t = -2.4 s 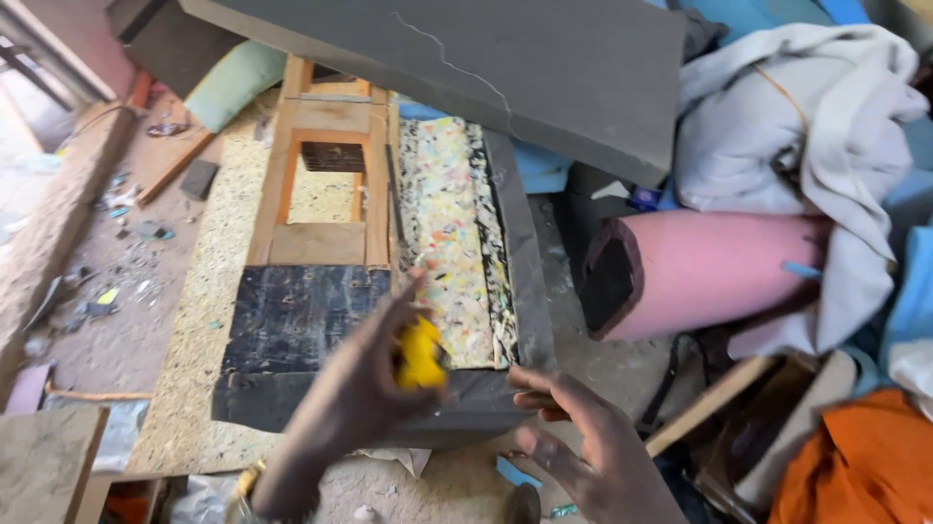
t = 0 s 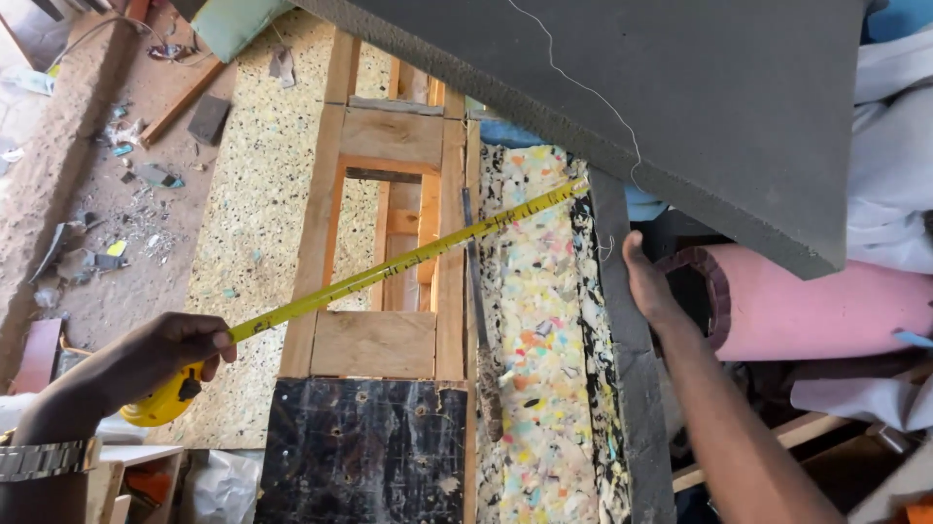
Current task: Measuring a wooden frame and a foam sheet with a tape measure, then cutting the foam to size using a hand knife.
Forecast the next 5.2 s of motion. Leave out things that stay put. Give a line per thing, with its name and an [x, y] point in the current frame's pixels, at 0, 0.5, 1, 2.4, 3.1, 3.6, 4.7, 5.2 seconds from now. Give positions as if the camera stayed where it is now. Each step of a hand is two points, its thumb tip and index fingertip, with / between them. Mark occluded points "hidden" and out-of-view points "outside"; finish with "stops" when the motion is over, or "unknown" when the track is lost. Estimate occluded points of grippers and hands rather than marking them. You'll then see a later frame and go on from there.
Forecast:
yellow tape measure: [163, 396] [188, 353] [221, 318] [198, 320] [197, 305] [213, 316] [214, 329] [221, 329]
long thin knife with wrapped handle: [481, 320] [481, 320] [481, 320] [475, 356] [689, 277] [693, 267] [667, 271] [671, 271]
left hand: [221, 349]/[226, 369] [257, 326]/[256, 343] [286, 289]/[277, 307] [262, 286]/[282, 291] [265, 269]/[279, 285] [282, 273]/[288, 287] [280, 280]/[279, 295] [276, 277]/[275, 297]
right hand: [634, 240]/[617, 248] [678, 244]/[647, 248] [630, 272]/[635, 269] [478, 387]/[463, 318] [649, 277]/[653, 279] [646, 265]/[645, 269] [627, 276]/[633, 278] [629, 278]/[632, 280]

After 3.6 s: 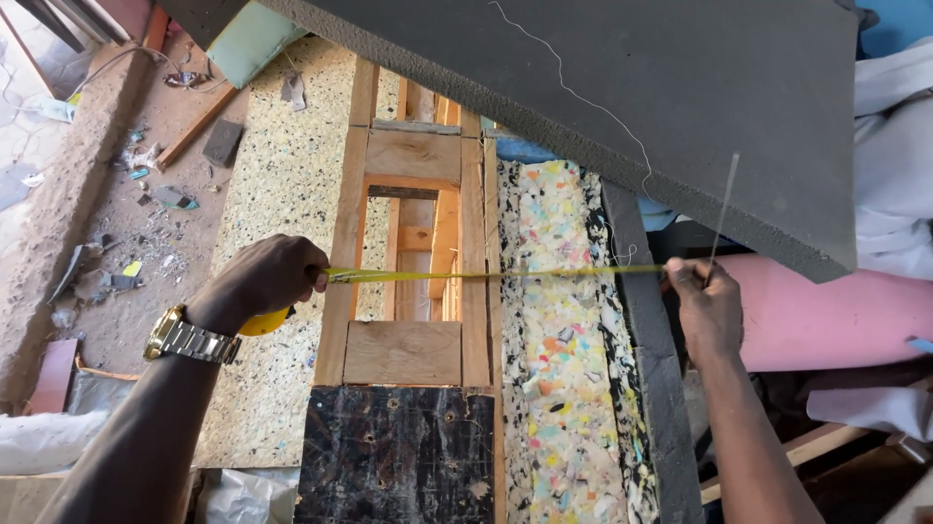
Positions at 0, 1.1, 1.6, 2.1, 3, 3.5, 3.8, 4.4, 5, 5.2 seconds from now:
long thin knife with wrapped handle: [713, 265] [687, 270] [693, 270] [695, 276] [693, 277] [692, 277] [694, 278] [692, 285] [683, 283] [683, 283]
left hand: [321, 278]/[325, 292] [319, 286]/[317, 300] [314, 283]/[313, 302] [316, 290]/[313, 301] [314, 287]/[315, 293] [307, 291]/[319, 296] [315, 287]/[315, 297] stops
right hand: [669, 264]/[667, 268] [649, 276]/[654, 278] [651, 277]/[654, 279] [653, 275]/[658, 277] [653, 277]/[657, 280] stops

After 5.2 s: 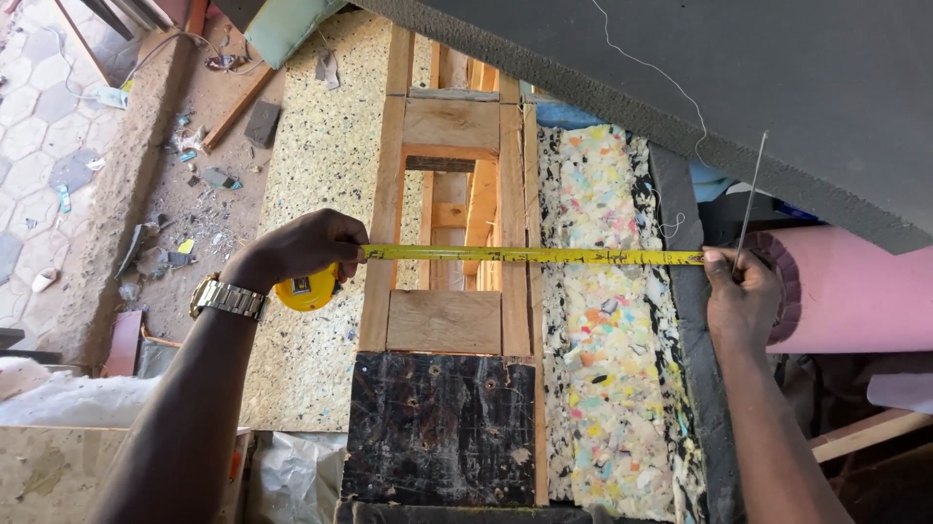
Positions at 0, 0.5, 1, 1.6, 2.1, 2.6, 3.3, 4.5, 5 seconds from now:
yellow tape measure: [305, 287] [305, 285] [309, 288] [310, 287] [309, 285] [308, 284] [282, 306] [462, 460] [542, 447]
long thin knife with wrapped handle: [738, 256] [737, 258] [737, 258] [738, 263] [737, 266] [743, 263] outside outside outside
large dark grey foam sheet: [722, 80] [722, 80] [722, 80] [722, 80] [722, 80] [722, 80] [722, 80] outside outside
left hand: [361, 259]/[359, 268] [351, 257]/[358, 269] [351, 254]/[360, 268] [348, 254]/[362, 266] [358, 260]/[359, 264] [357, 260]/[358, 264] [349, 270]/[345, 271] [470, 428]/[469, 433] [544, 441]/[534, 443]
right hand: [706, 255]/[708, 251] [706, 256]/[708, 255] [706, 257]/[707, 256] [707, 257]/[708, 257] [709, 256]/[710, 253] [724, 252]/[717, 255] outside outside outside

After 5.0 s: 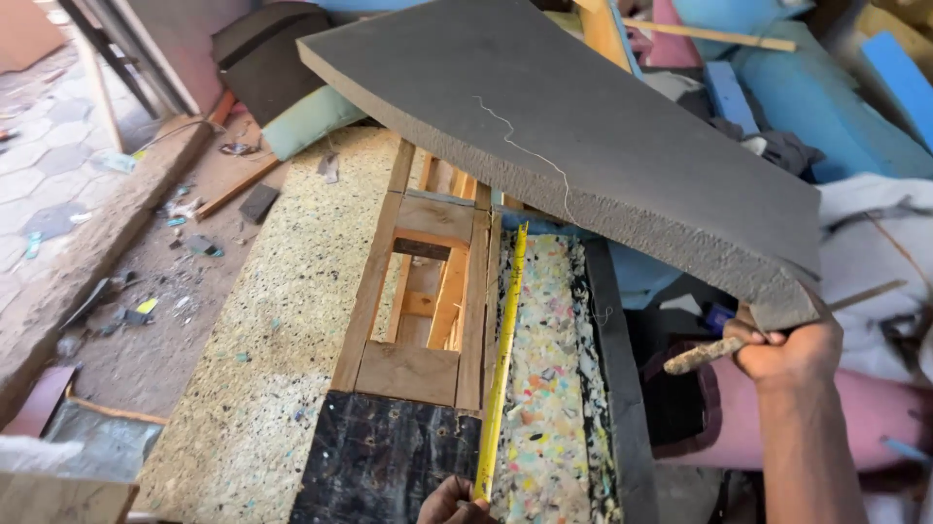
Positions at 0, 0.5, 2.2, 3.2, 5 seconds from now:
yellow tape measure: [481, 502] [569, 523] outside outside outside
long thin knife with wrapped handle: [780, 323] [832, 312] [736, 352] [733, 367] hidden
large dark grey foam sheet: [576, 131] [649, 151] [590, 201] [587, 212] hidden
left hand: [483, 495]/[474, 498] [553, 451]/[552, 456] outside outside outside
right hand: [793, 282]/[792, 294] [846, 256]/[834, 270] [749, 325]/[761, 332] [745, 345]/[761, 353] unknown

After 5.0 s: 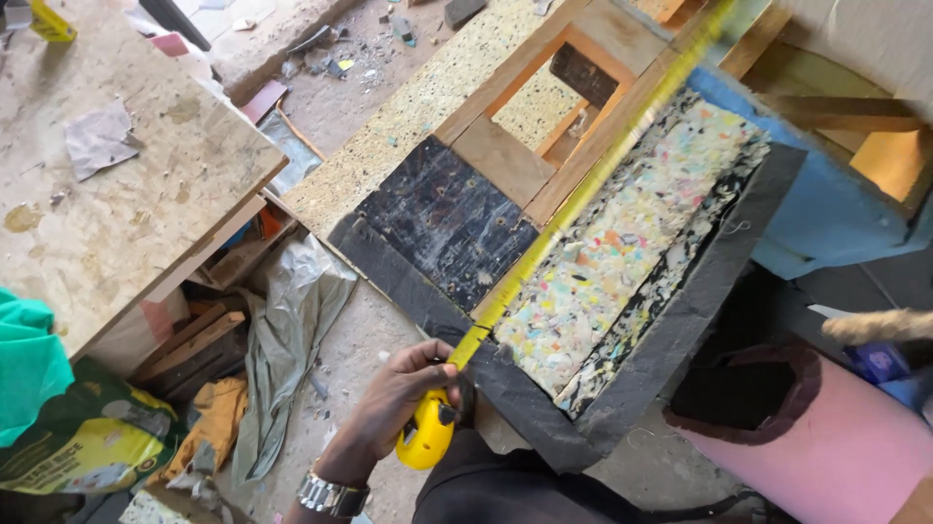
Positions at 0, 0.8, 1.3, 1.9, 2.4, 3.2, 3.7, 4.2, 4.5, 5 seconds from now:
yellow tape measure: [426, 432] [434, 392] [574, 407] [474, 407] [444, 328] [443, 171] [449, 160] [439, 170] [453, 180] [456, 180]
long thin knife with wrapped handle: hidden [666, 386] [880, 369] outside [867, 318] outside outside outside [930, 232] [920, 220]
left hand: [458, 367]/[455, 365] [453, 318]/[458, 324] [576, 405]/[577, 405] [514, 370]/[502, 392] [470, 306]/[470, 322] [504, 145]/[503, 161] [522, 137]/[528, 147] [505, 138]/[521, 148] [523, 140]/[522, 152] [509, 142]/[521, 156]

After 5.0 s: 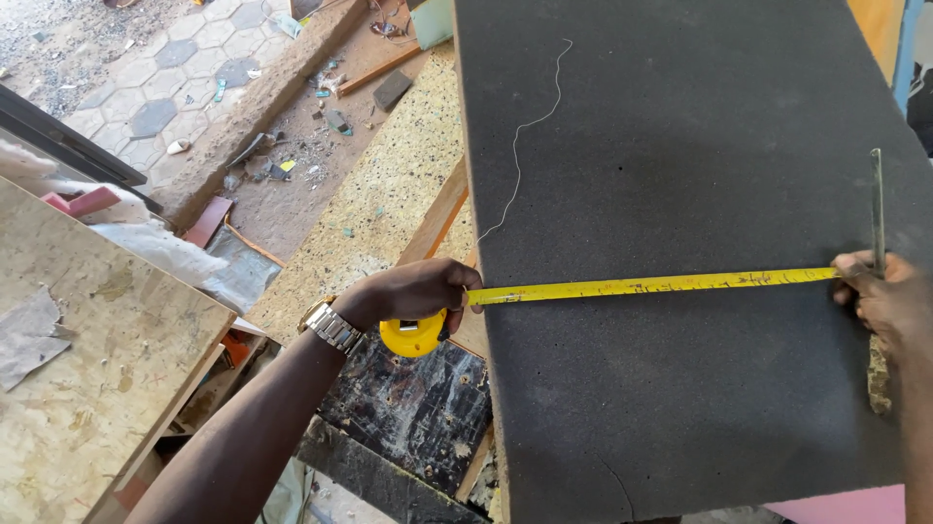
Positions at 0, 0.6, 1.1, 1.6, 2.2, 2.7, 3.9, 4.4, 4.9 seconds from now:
yellow tape measure: [413, 332] [415, 339] [418, 337] [415, 336] [417, 332] [414, 210] [411, 2] [404, 42] [409, 151]
long thin knife with wrapped handle: [879, 279] [882, 285] [927, 352] [892, 321] [873, 288] hidden [797, 23] [830, 49] [894, 185]
left hand: [457, 303]/[473, 315] [469, 304]/[471, 315] [467, 301]/[474, 315] [466, 303]/[473, 316] [465, 299]/[478, 313] [463, 190]/[468, 197] outside [436, 17]/[443, 37] [442, 128]/[453, 143]
right hand: [836, 257]/[842, 265] [903, 269]/[877, 287] [929, 369]/[910, 323] [906, 331]/[874, 309] [875, 299]/[881, 297] [829, 159]/[809, 172] outside [722, 15]/[727, 42] [770, 118]/[763, 138]

